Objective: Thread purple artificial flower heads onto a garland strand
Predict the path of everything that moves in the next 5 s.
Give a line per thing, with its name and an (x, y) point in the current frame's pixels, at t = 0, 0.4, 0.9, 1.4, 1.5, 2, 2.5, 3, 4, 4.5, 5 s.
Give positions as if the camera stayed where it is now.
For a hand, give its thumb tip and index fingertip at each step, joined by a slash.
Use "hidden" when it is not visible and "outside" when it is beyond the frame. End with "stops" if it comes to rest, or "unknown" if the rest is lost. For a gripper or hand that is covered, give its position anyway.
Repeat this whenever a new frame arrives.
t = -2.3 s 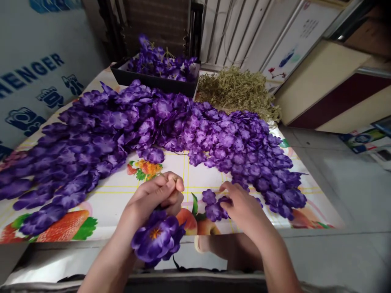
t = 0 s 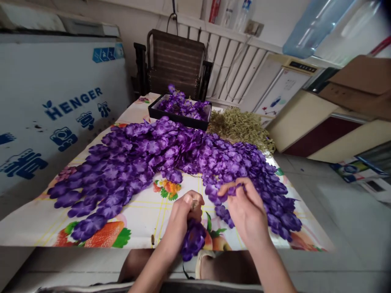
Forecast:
purple artificial flower sprig: (193, 238) (200, 259) (209, 238) (218, 239) (219, 239) (214, 238) (209, 236) (210, 237) (208, 250) (205, 248) (191, 226)
purple layered flower head: (232, 190) (229, 217) (231, 212) (246, 217) (244, 218) (236, 220) (234, 218) (231, 216) (226, 215) (222, 212) (201, 193)
left hand: (197, 193)/(201, 208) (221, 217)/(218, 216) (213, 220)/(224, 218) (223, 220)/(231, 220) (226, 221)/(232, 222) (223, 222)/(232, 224) (222, 222)/(229, 228) (220, 214)/(222, 213) (223, 216)/(221, 231) (220, 213)/(217, 231) (199, 195)/(194, 210)
right hand: (236, 182)/(235, 184) (248, 205)/(248, 208) (246, 203)/(248, 209) (263, 218)/(262, 216) (256, 218)/(254, 218) (237, 216)/(239, 215) (237, 215)/(241, 212) (236, 216)/(235, 218) (233, 214)/(235, 205) (228, 213)/(229, 203) (219, 199)/(215, 189)

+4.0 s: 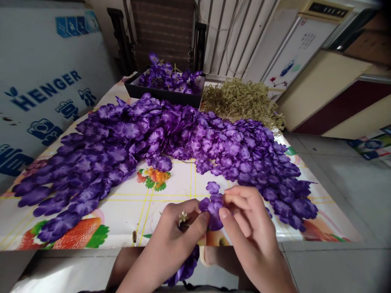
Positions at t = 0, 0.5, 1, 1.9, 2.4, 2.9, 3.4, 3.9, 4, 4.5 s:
purple artificial flower sprig: (185, 260) (181, 258) (165, 229) (142, 213) (142, 215) (154, 218) (174, 228) (186, 226) (186, 226) (187, 232)
purple layered flower head: (213, 211) (208, 207) (182, 183) (146, 169) (146, 170) (160, 173) (187, 184) (199, 184) (199, 184) (204, 189)
small orange flower stamen: hidden hidden hidden (174, 186) (182, 186) (189, 190) (209, 192) (222, 188) (221, 186) (210, 194)
left hand: (209, 212)/(207, 232) (206, 208)/(202, 232) (179, 186)/(171, 206) (143, 174)/(132, 195) (145, 174)/(135, 195) (158, 177)/(152, 196) (186, 185)/(172, 204) (197, 185)/(185, 204) (198, 185)/(187, 204) (203, 193)/(198, 210)
right hand: (223, 209)/(225, 198) (217, 209)/(217, 195) (208, 189)/(203, 177) (180, 189)/(171, 191) (185, 187)/(181, 190) (189, 188)/(185, 184) (210, 192)/(211, 195) (223, 184)/(220, 186) (221, 187)/(219, 184) (211, 196)/(211, 197)

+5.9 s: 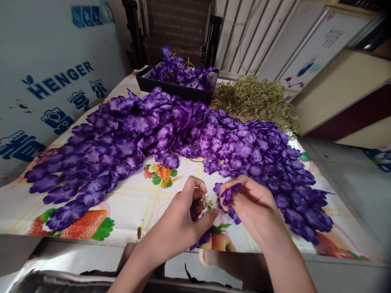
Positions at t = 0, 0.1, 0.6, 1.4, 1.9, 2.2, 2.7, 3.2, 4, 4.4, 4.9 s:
purple artificial flower sprig: (202, 226) (205, 228) (203, 227) (214, 216) (214, 224) (209, 228) (207, 222) (211, 218) (215, 232) (203, 242) (202, 239)
purple layered flower head: (230, 194) (227, 196) (227, 205) (230, 214) (225, 219) (218, 193) (229, 188) (234, 192) (216, 189) hidden hidden
left hand: (215, 209)/(208, 201) (211, 207)/(208, 203) (212, 196)/(214, 210) (219, 213)/(218, 229) (217, 217)/(207, 239) (212, 199)/(215, 202) (208, 200)/(218, 196) (203, 205)/(212, 197) (217, 209)/(218, 215) (216, 204)/(215, 218) (217, 202)/(217, 215)
right hand: (230, 191)/(230, 192) (227, 193)/(226, 193) (224, 201)/(225, 200) (227, 206)/(228, 219) (216, 215)/(225, 223) (214, 191)/(219, 194) (227, 184)/(234, 187) (234, 187)/(241, 188) (210, 187)/(218, 191) (244, 177)/(240, 175) (243, 212)/(239, 209)

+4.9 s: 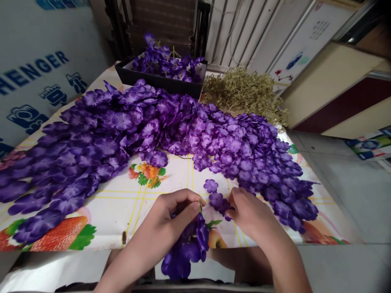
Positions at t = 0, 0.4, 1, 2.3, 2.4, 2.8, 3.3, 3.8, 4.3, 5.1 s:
purple artificial flower sprig: (187, 244) (181, 254) (169, 263) (138, 286) (151, 283) (177, 260) (183, 261) (182, 258) (183, 262) (172, 280)
purple layered flower head: (227, 210) (229, 205) (195, 206) (166, 212) (179, 214) (205, 204) (209, 203) (203, 198) (204, 203) (197, 213)
left hand: (204, 202)/(204, 215) (203, 200)/(205, 207) (195, 204)/(186, 222) (155, 214)/(145, 243) (170, 215)/(157, 243) (196, 206)/(190, 230) (202, 208)/(192, 230) (204, 198)/(200, 207) (202, 200)/(197, 220) (196, 211)/(192, 231)
right hand: (233, 209)/(229, 206) (229, 201)/(227, 198) (202, 191)/(199, 189) (192, 197)/(198, 178) (196, 202)/(199, 182) (206, 206)/(202, 190) (213, 207)/(201, 190) (209, 198)/(199, 181) (210, 201)/(204, 181) (205, 210)/(202, 190)

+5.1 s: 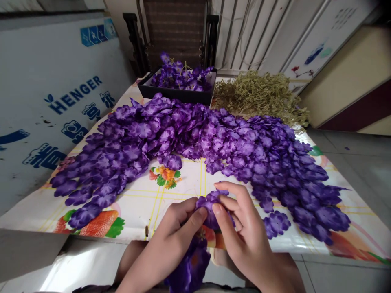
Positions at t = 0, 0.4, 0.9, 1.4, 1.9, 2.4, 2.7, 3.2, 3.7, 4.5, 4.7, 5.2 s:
purple artificial flower sprig: (189, 264) (181, 285) (170, 272) (150, 273) (152, 250) (152, 246) (154, 247) (163, 245) (182, 227) (196, 228) (195, 234) (196, 237)
purple layered flower head: (210, 208) (202, 220) (194, 217) (184, 229) (172, 200) (172, 193) (176, 194) (185, 194) (201, 189) (214, 222) (213, 229) (216, 234)
small orange flower stamen: hidden hidden hidden (175, 180) (191, 176) (182, 189) (182, 194) (189, 192) (193, 199) (202, 215) (202, 220) (206, 223)
left hand: (209, 207)/(206, 226) (205, 222)/(198, 243) (196, 218)/(187, 236) (185, 229)/(176, 244) (175, 201)/(160, 218) (172, 196)/(166, 211) (178, 197)/(174, 211) (187, 197)/(181, 212) (197, 194)/(196, 207) (200, 212)/(200, 219) (199, 218)/(199, 224) (198, 225)/(200, 229)
right hand: (218, 207)/(214, 189) (214, 221)/(209, 200) (204, 205)/(198, 190) (180, 183)/(172, 184) (192, 173)/(190, 177) (184, 189)/(178, 189) (182, 194)/(178, 192) (191, 193)/(185, 195) (201, 192)/(198, 186) (217, 212)/(207, 224) (219, 222)/(202, 236) (214, 225)/(205, 225)

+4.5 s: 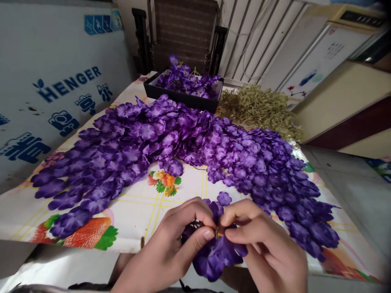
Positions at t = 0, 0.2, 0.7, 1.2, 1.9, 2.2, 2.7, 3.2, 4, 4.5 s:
purple artificial flower sprig: (211, 248) (210, 255) (210, 259) (211, 256) (215, 250) (218, 256) (215, 255) (204, 241) (207, 235) (205, 237)
purple layered flower head: (232, 243) (231, 251) (233, 256) (229, 252) (229, 225) hidden hidden hidden hidden hidden
small orange flower stamen: (219, 234) (219, 240) (220, 243) (218, 239) hidden hidden hidden hidden hidden hidden
left hand: (212, 228)/(212, 237) (212, 236)/(213, 243) (212, 244)/(215, 250) (211, 240)/(214, 247) (197, 217)/(212, 220) (200, 227)/(203, 234) (187, 246)/(198, 244) (180, 221)/(173, 215) (189, 213)/(190, 220) (190, 203)/(188, 207)
right hand: (232, 231)/(228, 247) (234, 242)/(223, 260) (228, 244)/(221, 245) (233, 247)/(226, 263) (229, 220)/(228, 225) (230, 221)/(238, 228) (216, 216)/(224, 223) (215, 218)/(219, 225) (213, 210)/(218, 212) (213, 220)/(212, 222)

